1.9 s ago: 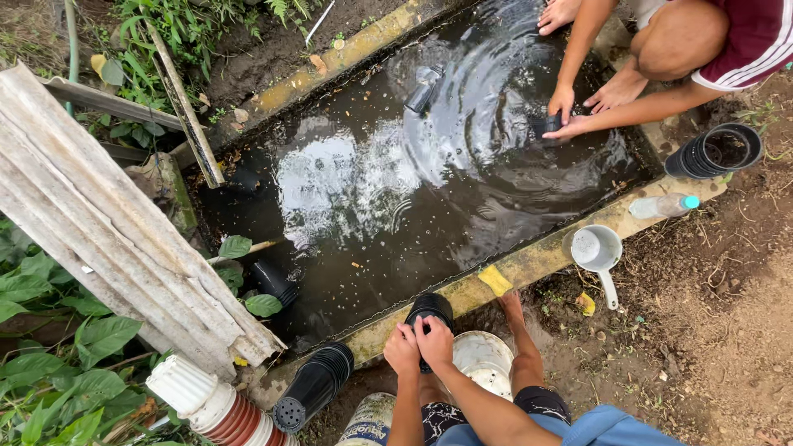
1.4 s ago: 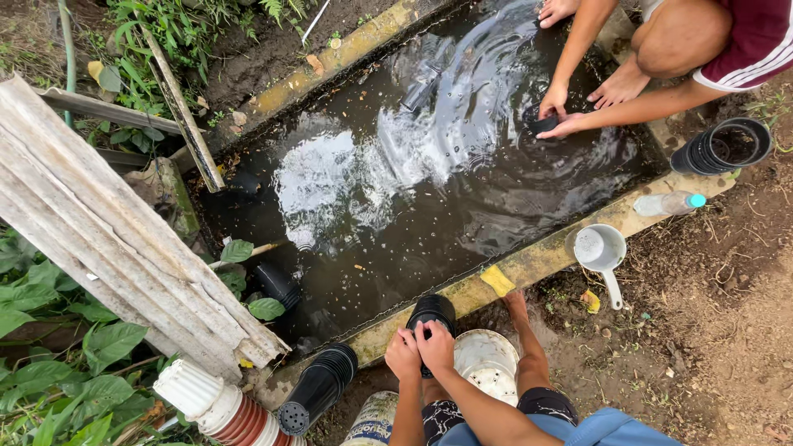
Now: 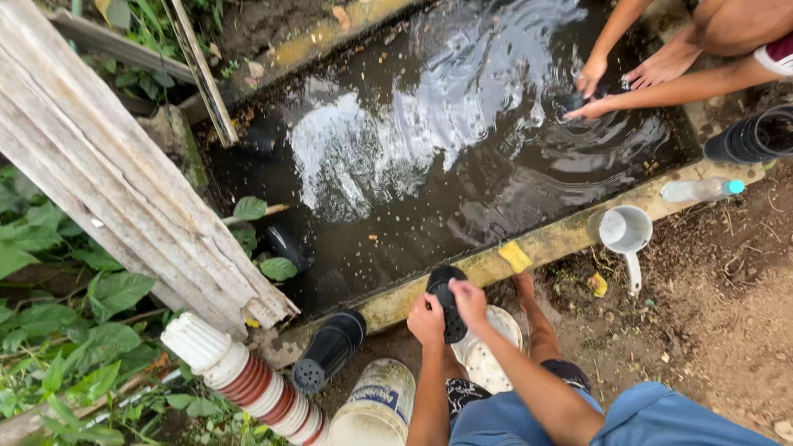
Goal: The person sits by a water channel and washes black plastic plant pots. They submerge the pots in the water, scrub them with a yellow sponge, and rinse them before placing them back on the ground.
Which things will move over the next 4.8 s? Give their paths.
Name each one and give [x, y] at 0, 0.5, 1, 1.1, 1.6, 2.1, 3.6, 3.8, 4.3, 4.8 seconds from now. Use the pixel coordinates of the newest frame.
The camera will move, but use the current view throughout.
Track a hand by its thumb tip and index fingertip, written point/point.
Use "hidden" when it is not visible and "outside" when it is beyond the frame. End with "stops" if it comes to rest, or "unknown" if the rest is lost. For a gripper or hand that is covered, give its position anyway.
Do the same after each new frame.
stack of black plastic plant pots: [449, 297] [422, 284] [435, 274] [434, 272] [432, 266] [428, 257] [429, 269] stops
single black plastic plant pot: hidden [430, 302] [446, 298] [446, 296] [446, 301] [444, 291] [496, 209] [483, 213] [463, 223] [463, 223]
left hand: [427, 294]/[429, 299] [399, 280]/[403, 283] [412, 274]/[413, 282] [412, 274]/[414, 282] [405, 271]/[410, 277] [404, 266]/[408, 267] [403, 272]/[402, 268] [403, 268]/[402, 265] [401, 267]/[402, 264] [399, 262]/[403, 267]
right hand: [449, 279]/[449, 286] [438, 271]/[442, 269] [456, 266]/[460, 275] [457, 265]/[460, 274] [458, 261]/[457, 263] [463, 264]/[460, 267] [490, 212]/[478, 209] [483, 208]/[472, 206] [470, 243]/[465, 250] [455, 252]/[457, 258]

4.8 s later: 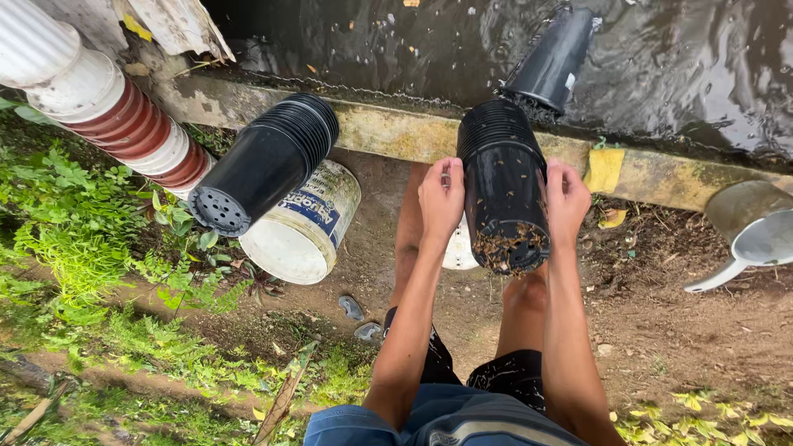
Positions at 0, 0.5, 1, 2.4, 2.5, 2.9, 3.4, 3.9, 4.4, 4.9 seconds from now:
stack of black plastic plant pots: [503, 183] [506, 185] [511, 180] [534, 172] [530, 172] [532, 177] [535, 188] [529, 190] [532, 196] [534, 204]
left hand: [458, 161]/[458, 162] [454, 166]/[456, 165] [458, 171]/[459, 172] [482, 184]/[477, 168] [484, 185]/[478, 170] [482, 173]/[482, 175] [487, 176]/[486, 176] [488, 175]/[482, 178] [488, 186]/[478, 195] [489, 184]/[483, 193]
right hand: [557, 164]/[548, 167] [564, 159]/[551, 159] [563, 155]/[560, 158] [587, 175]/[594, 166] [583, 172]/[588, 165] [580, 174]/[581, 170] [586, 186]/[579, 188] [576, 188]/[581, 185] [574, 188]/[583, 196] [578, 191]/[582, 202]

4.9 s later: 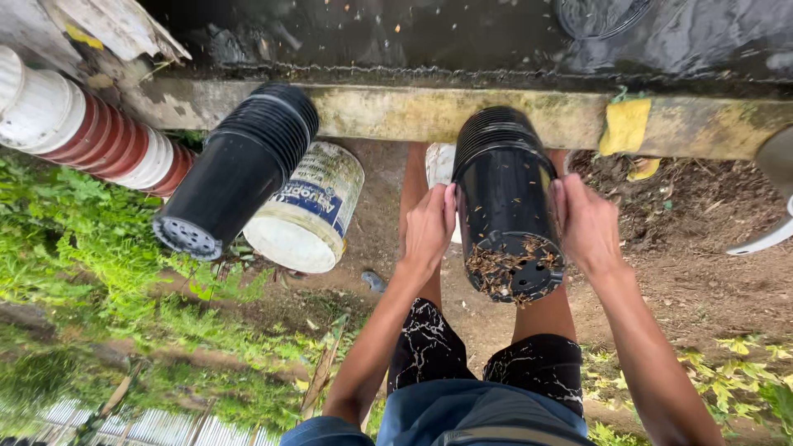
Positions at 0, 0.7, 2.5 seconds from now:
stack of black plastic plant pots: [507, 201] [488, 104] [490, 40]
left hand: [453, 185]/[449, 194] [432, 109]/[430, 116] outside/[431, 5]
right hand: [558, 180]/[566, 190] [547, 96]/[551, 106] outside

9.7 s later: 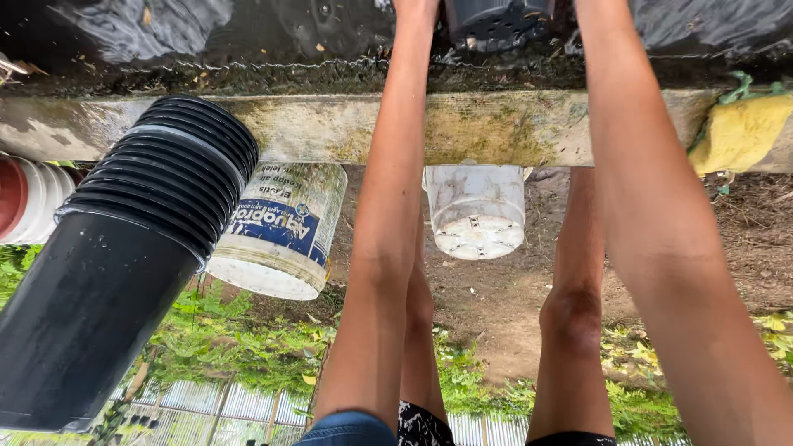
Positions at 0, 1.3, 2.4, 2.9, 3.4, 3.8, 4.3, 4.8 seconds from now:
stack of black plastic plant pots: hidden outside outside [520, 5] [518, 17] [536, 9] [567, 82] [553, 138]

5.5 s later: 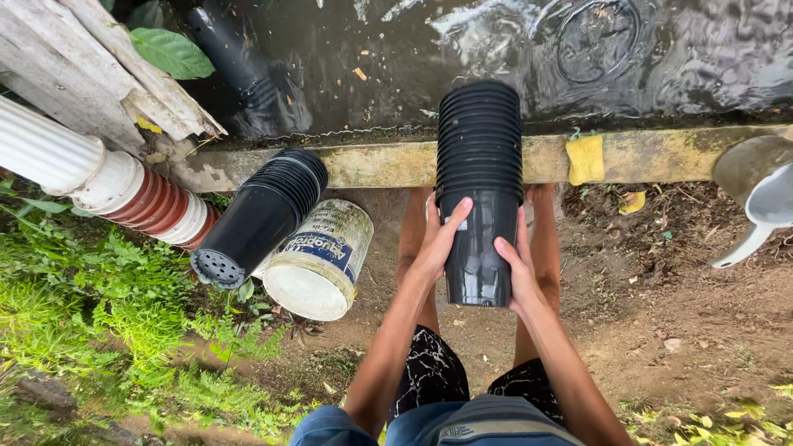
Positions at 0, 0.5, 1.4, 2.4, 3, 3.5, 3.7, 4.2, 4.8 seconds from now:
stack of black plastic plant pots: [478, 192] [470, 235] [463, 244] [446, 246] [457, 265] [447, 263] [443, 259] [448, 259] [452, 258]
left hand: [465, 202]/[438, 189] [460, 245]/[430, 233] [447, 246]/[436, 240] [419, 225]/[412, 204] [452, 306]/[444, 292] [431, 279]/[434, 273] [431, 277]/[435, 272] [434, 276]/[438, 271] [439, 277]/[442, 271]
right hand: [496, 240]/[519, 209] [491, 280]/[507, 251] [481, 270]/[496, 249] [485, 245]/[494, 227] [447, 245]/[451, 237] [452, 232]/[453, 225] [450, 222]/[455, 219] [453, 198]/[467, 212] [468, 194]/[478, 211]

